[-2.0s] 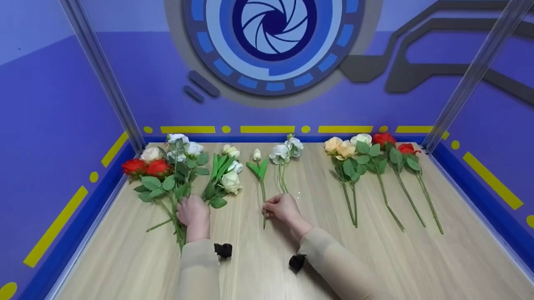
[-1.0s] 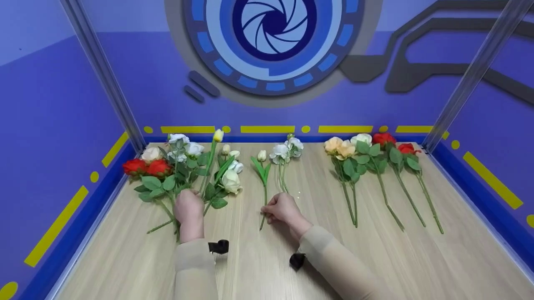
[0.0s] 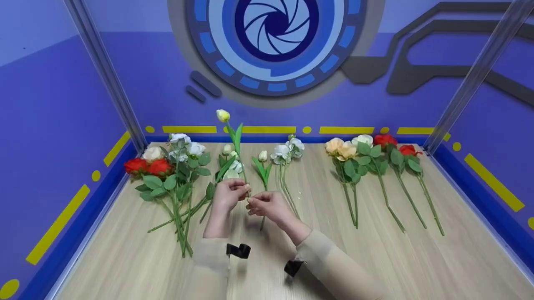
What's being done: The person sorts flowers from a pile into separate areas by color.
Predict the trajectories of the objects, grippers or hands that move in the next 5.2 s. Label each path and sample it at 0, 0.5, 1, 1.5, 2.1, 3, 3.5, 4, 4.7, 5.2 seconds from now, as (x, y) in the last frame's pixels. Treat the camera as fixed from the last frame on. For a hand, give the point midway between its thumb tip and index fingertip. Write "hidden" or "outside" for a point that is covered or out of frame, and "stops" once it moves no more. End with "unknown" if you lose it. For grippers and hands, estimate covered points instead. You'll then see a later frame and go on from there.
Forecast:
yellow tulip: (237, 152) (252, 160) (262, 174) stops
white tulip: (223, 172) (223, 172) (223, 172) (223, 172) (204, 166) (201, 171) (199, 171) (213, 156) (251, 160) (265, 172)
white rosebud: (234, 169) (234, 169) (234, 169) (234, 169) (226, 153) (225, 162) stops
cream rose with leaves: (223, 189) (223, 189) (223, 189) (222, 190) (211, 177) (211, 184) stops
left hand: (251, 188) (245, 187) (212, 205) (214, 210) (213, 192) (200, 204) (200, 207) (227, 189) (250, 189) (211, 206)
right hand: (252, 204) (264, 205) (274, 210) (272, 214) (273, 214) (273, 213) (269, 210) (258, 208) (259, 206) (273, 206)

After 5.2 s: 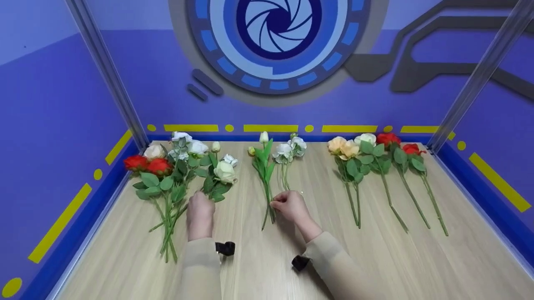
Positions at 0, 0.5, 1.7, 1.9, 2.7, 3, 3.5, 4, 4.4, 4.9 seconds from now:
red rose: (149, 187) (149, 187) (147, 186) (149, 185) (160, 162) (182, 145) (232, 150) (252, 149) (279, 137) (324, 120)
left hand: (212, 205) (214, 206) (169, 207) (171, 214) (168, 189) (191, 174) (247, 174) (256, 176) (235, 184) (177, 203)
right hand: (275, 206) (273, 210) (276, 206) (276, 205) (259, 209) (255, 209) (256, 206) (266, 203) (290, 189) (330, 177)

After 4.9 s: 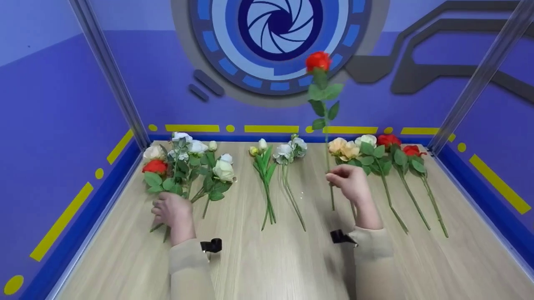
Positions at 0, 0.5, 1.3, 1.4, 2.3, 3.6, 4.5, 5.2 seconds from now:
red rose: (325, 121) (382, 128) (415, 166) (414, 168) stops
red rose: (168, 190) (167, 189) (165, 187) (164, 187) (166, 176) (265, 173) (322, 140) (400, 153)
left hand: (178, 203) (178, 209) (178, 203) (177, 203) (180, 187) (276, 187) (209, 182) (175, 209)
right hand: (330, 178) (382, 180) (428, 205) (427, 206) (422, 188) (280, 218) (329, 184) (401, 183)

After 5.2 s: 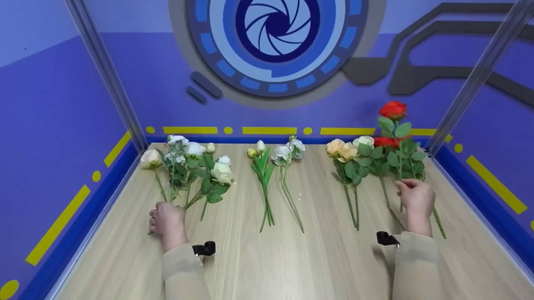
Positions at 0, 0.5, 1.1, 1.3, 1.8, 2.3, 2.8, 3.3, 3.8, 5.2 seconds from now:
red rose: (398, 154) (414, 175) stops
pale peach rose: (159, 181) (163, 180) (163, 180) (163, 176) (170, 161) (203, 149) (243, 147) (265, 154) (305, 150) (331, 173)
left hand: (173, 212) (177, 218) (179, 209) (179, 206) (189, 196) (222, 188) (262, 191) (283, 198) (231, 183) (183, 207)
right hand: (399, 184) (425, 204) (427, 207) (429, 204) (413, 187) (356, 178) (288, 208) (284, 217) (315, 207) (346, 220)

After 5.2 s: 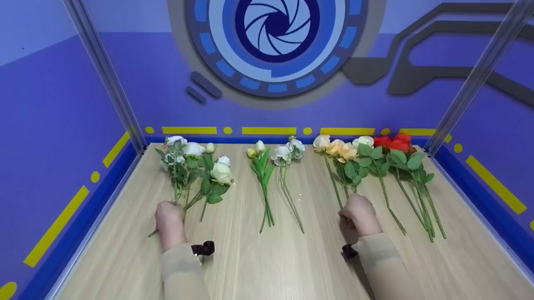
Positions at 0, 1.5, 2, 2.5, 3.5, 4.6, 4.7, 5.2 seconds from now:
white flower spray with green bud: (174, 170) (214, 141) (257, 140) (278, 149) (297, 167) (302, 169) stops
left hand: (182, 208) (223, 186) (264, 191) (282, 196) (195, 190) (185, 215) (185, 213) (190, 203)
right hand: (346, 220) (316, 210) (284, 213) (282, 221) (308, 221) (310, 213) stops

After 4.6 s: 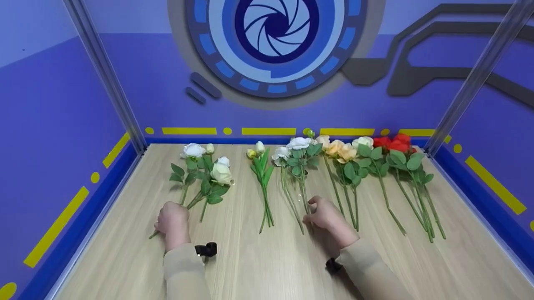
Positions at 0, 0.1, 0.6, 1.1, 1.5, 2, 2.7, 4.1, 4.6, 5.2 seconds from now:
large white rose: (189, 177) (188, 177) (192, 171) (204, 150) (227, 144) (265, 151) (291, 156) (290, 172) stops
white rosebud: (223, 163) (223, 163) (223, 163) (223, 163) (223, 163) (223, 163) (223, 163) (218, 165) (209, 165) (234, 145)
left hand: (185, 216) (185, 214) (189, 203) (205, 189) (237, 183) (275, 189) (227, 187) (197, 207) (198, 197) (237, 180)
right hand: (310, 213) (309, 213) (310, 211) (306, 208) (290, 215) (275, 226) (301, 210) (306, 220) (306, 216) (296, 216)

